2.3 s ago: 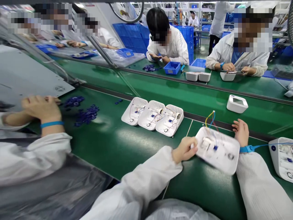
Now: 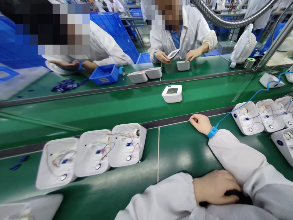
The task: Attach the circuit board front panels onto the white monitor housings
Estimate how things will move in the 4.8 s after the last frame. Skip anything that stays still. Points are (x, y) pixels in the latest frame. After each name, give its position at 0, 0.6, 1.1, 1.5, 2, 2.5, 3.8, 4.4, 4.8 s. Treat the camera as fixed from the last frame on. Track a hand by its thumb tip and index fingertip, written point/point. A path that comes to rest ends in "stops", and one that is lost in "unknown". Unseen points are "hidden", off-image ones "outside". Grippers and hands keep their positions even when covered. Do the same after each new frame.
left hand: (240, 204)/(241, 197) (240, 204)/(242, 197) (240, 205)/(241, 196) (240, 204)/(241, 195) (240, 203)/(241, 195) (240, 204)/(241, 196) (240, 203)/(241, 197) (236, 196)/(242, 196) (236, 196)/(243, 196)

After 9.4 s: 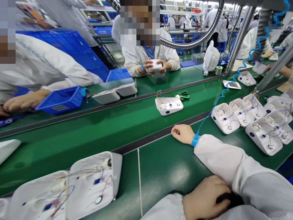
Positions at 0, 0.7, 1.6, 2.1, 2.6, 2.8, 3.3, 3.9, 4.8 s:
white monitor housing with wires: (169, 106) (169, 106) (169, 106) (169, 106) (169, 106) (169, 106) (169, 106) (169, 106) (93, 130)
left hand: (231, 206)/(233, 199) (232, 206)/(233, 198) (232, 207)/(233, 199) (232, 207)/(233, 200) (232, 207)/(234, 200) (232, 207)/(234, 200) (232, 207)/(233, 199) (232, 207)/(233, 200) (130, 122)/(125, 120)

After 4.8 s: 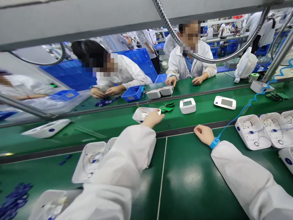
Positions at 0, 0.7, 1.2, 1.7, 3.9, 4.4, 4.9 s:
white monitor housing with wires: (145, 115) (123, 109) outside (87, 213) (88, 200) stops
left hand: (165, 115)/(162, 112) (107, 108)/(123, 115) outside outside unknown

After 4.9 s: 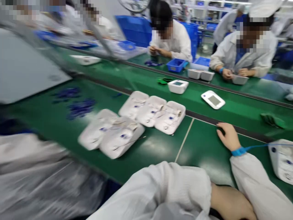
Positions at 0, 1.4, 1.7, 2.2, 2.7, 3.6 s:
front panel with circuit board: (213, 100) (202, 93) (220, 96) (234, 178) (238, 170) (223, 161)
white monitor housing with wires: hidden outside outside outside outside (242, 190)
right hand: (219, 130)/(218, 125) (223, 127)/(220, 127) (229, 123)/(229, 118) (219, 142)/(215, 138) outside (242, 218)/(242, 201)

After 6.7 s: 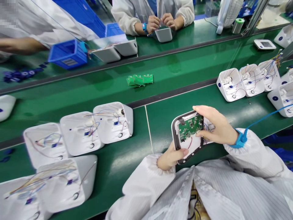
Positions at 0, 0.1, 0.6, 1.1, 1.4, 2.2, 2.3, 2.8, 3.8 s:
front panel with circuit board: (188, 136) (188, 136) (182, 131) (185, 131) (184, 132) (182, 132) (182, 132) (183, 132) (189, 134)
right hand: (195, 135)/(193, 110) (195, 134)/(194, 109) (194, 155)/(196, 152) (189, 145)/(186, 146) (186, 144)/(188, 147) (187, 141)/(189, 145) (187, 141)/(189, 145) (187, 141)/(189, 145) (186, 140)/(186, 126)

